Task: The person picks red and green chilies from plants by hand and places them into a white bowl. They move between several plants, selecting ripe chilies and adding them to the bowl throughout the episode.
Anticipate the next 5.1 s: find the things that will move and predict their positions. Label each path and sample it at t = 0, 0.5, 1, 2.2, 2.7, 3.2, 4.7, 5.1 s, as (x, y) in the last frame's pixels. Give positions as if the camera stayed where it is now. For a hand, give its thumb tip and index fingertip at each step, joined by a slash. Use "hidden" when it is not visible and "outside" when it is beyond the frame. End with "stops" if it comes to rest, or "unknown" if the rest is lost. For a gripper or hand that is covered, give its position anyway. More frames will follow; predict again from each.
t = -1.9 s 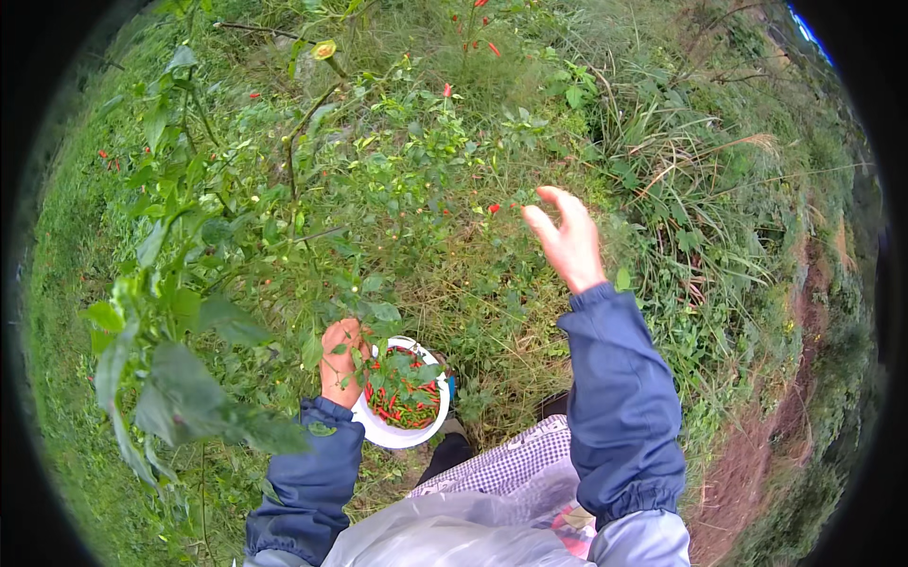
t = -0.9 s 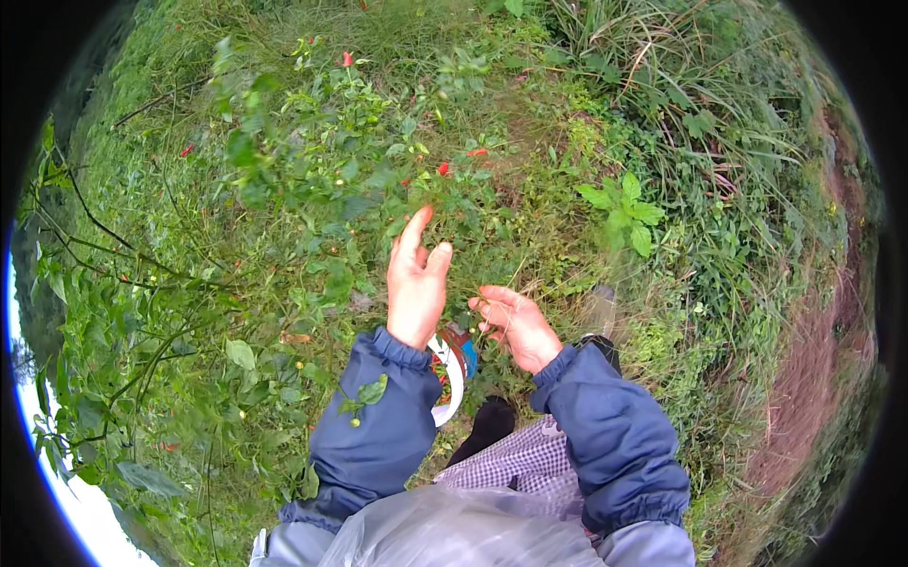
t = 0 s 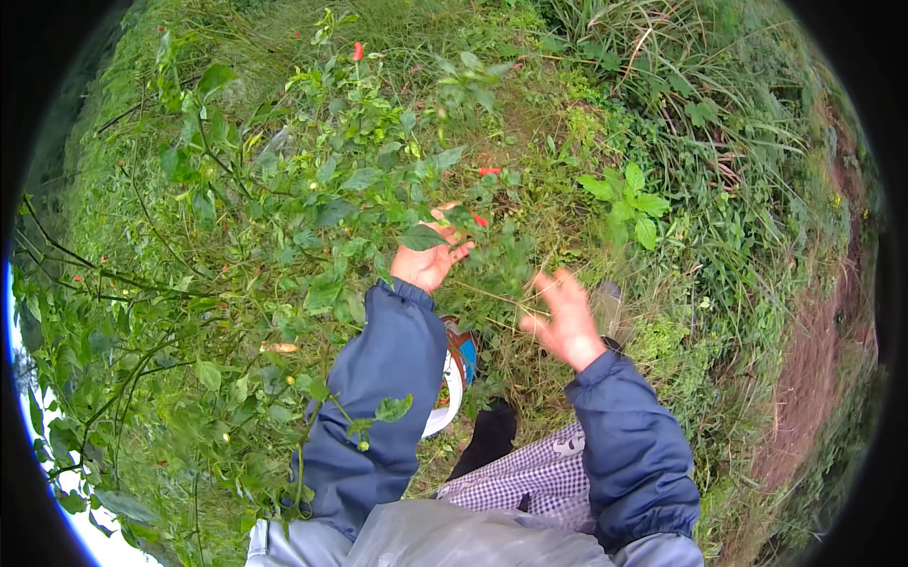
leafy chili plant branch: (372, 170) (403, 200) (405, 202) (395, 282) (377, 294) (374, 296) (409, 212) (426, 222)
left hand: (445, 212)/(453, 212) (459, 260)/(467, 257) (460, 257)/(459, 256) (431, 327)/(433, 328) (414, 335)/(421, 340) (415, 337)/(419, 340) (462, 273)/(463, 274) (471, 273)/(471, 272)
right hand: (529, 322)/(538, 280) (483, 278)/(496, 274) (490, 271)/(495, 264) (585, 209)/(575, 209) (491, 285)/(496, 279) (479, 296)/(483, 291) (528, 262)/(515, 274) (526, 236)/(529, 245)

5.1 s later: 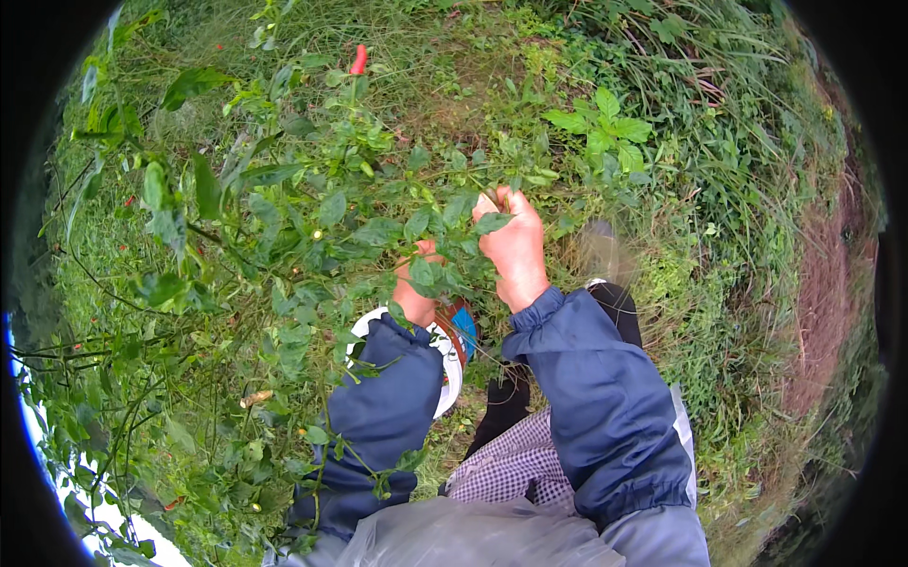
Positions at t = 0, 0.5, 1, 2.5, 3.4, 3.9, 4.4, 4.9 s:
handful of red and green chilies: hidden (480, 221) (524, 222) (504, 233) (496, 228) (508, 238) (548, 227) (533, 219)
leafy chili plant branch: (380, 198) (322, 164) (344, 183) (345, 191) (347, 195) (357, 197) (345, 188) (329, 183)
left hand: (432, 244)/(434, 243) (427, 190)/(433, 172) (448, 217)/(448, 208) (461, 220)/(447, 235) (460, 232)/(451, 215) (461, 245)/(453, 233) (441, 233)/(431, 208) (439, 234)/(432, 224)
right hand: (475, 192)/(482, 201) (456, 220)/(472, 230) (475, 206)/(496, 204) (477, 243)/(488, 232) (474, 241)/(486, 217) (482, 258)/(488, 251) (541, 189)/(522, 192) (494, 233)/(502, 220)

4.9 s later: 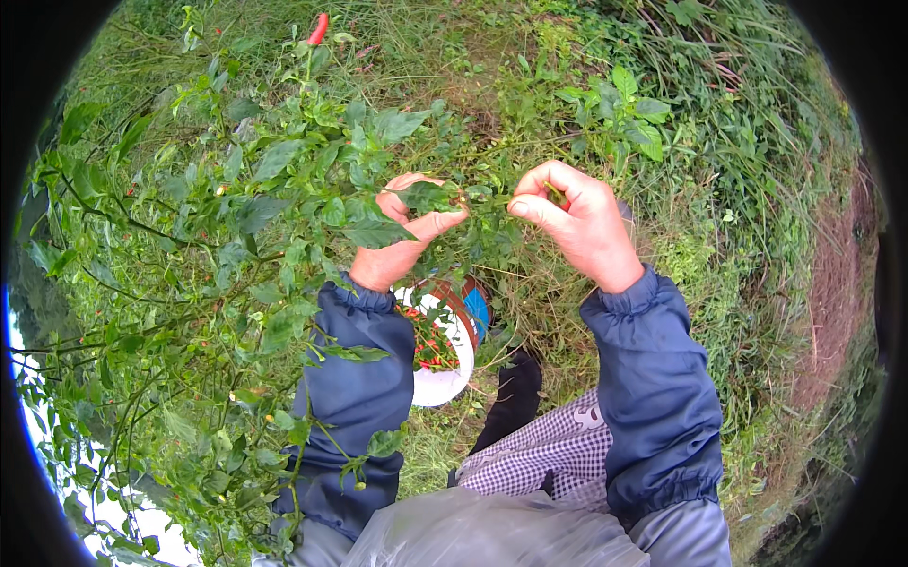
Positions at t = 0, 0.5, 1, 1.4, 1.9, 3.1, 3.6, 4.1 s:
handful of red and green chilies: (556, 197) (560, 217) (564, 236) (539, 232) hidden (556, 256) (567, 205) (592, 236)
leafy chili plant branch: (333, 159) (354, 160) (331, 157) (325, 156) (337, 159) (357, 169) (355, 166) (312, 154)
left hand: (453, 212)/(446, 201) (470, 214)/(443, 206) (452, 202)/(433, 187) (437, 183)/(436, 184) (467, 228)/(461, 205) (454, 206)/(451, 208) (470, 215)/(462, 201) (441, 174)/(444, 171)
right hand: (514, 211)/(522, 197) (528, 203)/(534, 192) (543, 202)/(538, 204) (544, 228)/(516, 239) (481, 221)/(470, 227) (536, 211)/(533, 213) (528, 195)/(531, 201) (600, 203)/(579, 197)

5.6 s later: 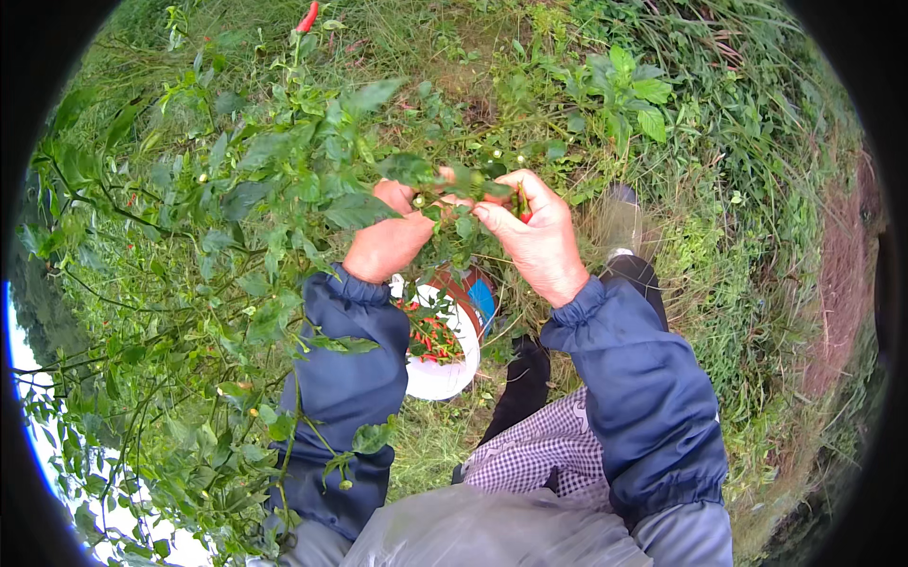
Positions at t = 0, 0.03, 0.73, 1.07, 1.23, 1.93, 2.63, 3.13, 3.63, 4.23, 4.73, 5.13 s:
handful of red and green chilies: (524, 211) (524, 212) (493, 206) (521, 208) (493, 194) hidden hidden hidden hidden hidden (353, 201) (385, 204)
leafy chili plant branch: (312, 145) (313, 145) (364, 161) (324, 159) (332, 160) (186, 121) (238, 64) (262, 149) (310, 200) (273, 192) (252, 198) (245, 169)
left hand: (449, 208)/(445, 181) (452, 212)/(451, 188) (405, 171)/(413, 168) (464, 203)/(459, 182) (473, 218)/(476, 193) (173, 183)/(160, 176) (243, 77)/(240, 70) (302, 154)/(307, 142) (329, 204)/(332, 180) (331, 189)/(327, 185) (311, 179)/(320, 178) (288, 141)/(301, 140)
right hand: (475, 209)/(489, 200) (475, 210)/(489, 200) (483, 205)/(481, 190) (510, 164)/(481, 152) (459, 141)/(437, 146) (423, 165)/(439, 145) (421, 148)/(425, 144) (254, 198)/(248, 224) (341, 204)/(342, 180) (342, 212)/(353, 180) (351, 184)/(335, 190) (403, 127)/(347, 153)

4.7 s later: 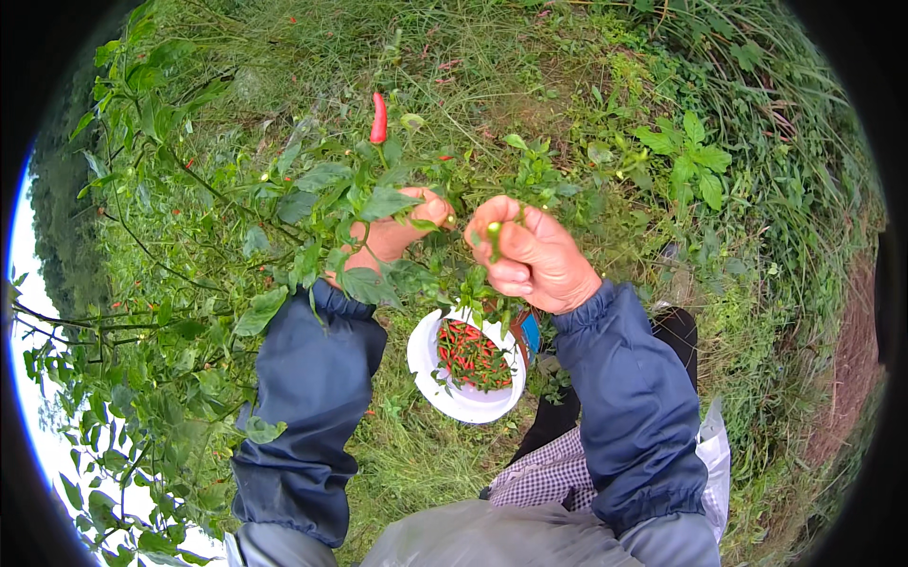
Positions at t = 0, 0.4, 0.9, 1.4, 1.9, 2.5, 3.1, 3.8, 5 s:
handful of red and green chilies: (499, 238) (568, 262) (555, 207) (540, 220) (528, 248) (543, 250) (553, 246) (532, 271) (550, 270)
leafy chili plant branch: (380, 206) (376, 173) (411, 198) (425, 217) (425, 222) (367, 167) (376, 182) (407, 197) (435, 225)
left hand: (445, 202)/(445, 201) (423, 156)/(431, 158) (472, 201)/(474, 192) (473, 235)/(474, 214) (475, 235)/(478, 221) (416, 168)/(399, 152) (426, 181)/(421, 173) (455, 194)/(457, 183) (496, 240)/(479, 221)
right hand: (504, 223)/(479, 222) (593, 199)/(544, 207) (512, 200)/(510, 203) (499, 205)/(499, 203) (524, 196)/(510, 209) (513, 248)/(509, 207) (522, 223)/(524, 207) (527, 220)/(505, 233) (524, 226)/(519, 224)

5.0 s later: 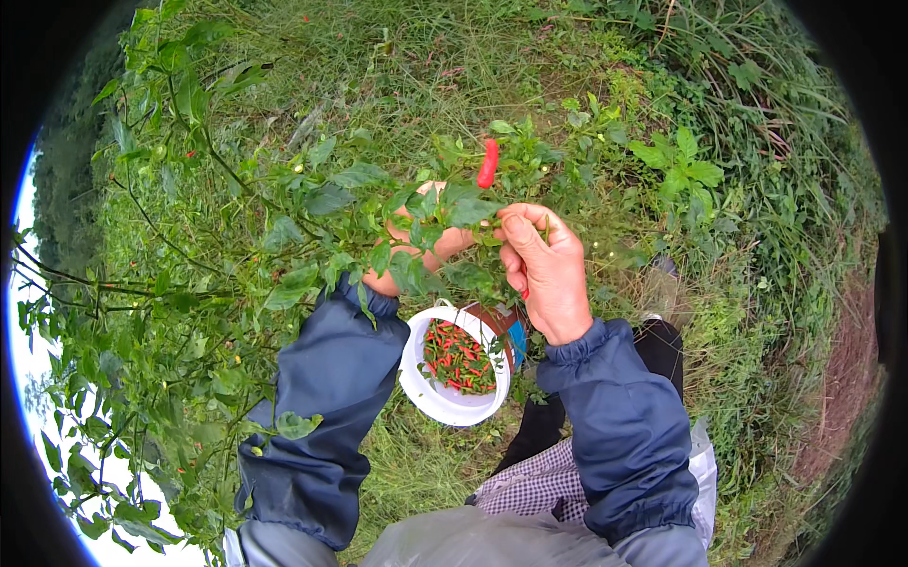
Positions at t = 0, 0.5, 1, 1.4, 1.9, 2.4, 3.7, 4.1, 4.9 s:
long red chili: (488, 163) (488, 163) (553, 211) (549, 209) (532, 209) hidden hidden hidden hidden
handful of red and green chilies: (533, 262) (548, 249) (606, 210) (599, 212) (544, 261) (590, 247) (465, 352) (452, 355) outside
leafy chili plant branch: (426, 215) (429, 218) (455, 219) (450, 216) (438, 199) (203, 214) (203, 214) (203, 214) hidden
left hand: (483, 234)/(469, 216) (463, 234)/(471, 210) (501, 264)/(515, 234) (500, 236)/(500, 228) (459, 182)/(465, 172) (350, 157)/(287, 139) (282, 305)/(275, 296) (282, 307)/(274, 298) (303, 282)/(297, 273)
right hand: (510, 218)/(505, 218) (549, 198)/(535, 209) (564, 199)/(565, 199) (557, 198)/(562, 192) (552, 202)/(551, 212) (597, 200)/(595, 191) (462, 388)/(430, 374) (448, 393)/(418, 380) outside

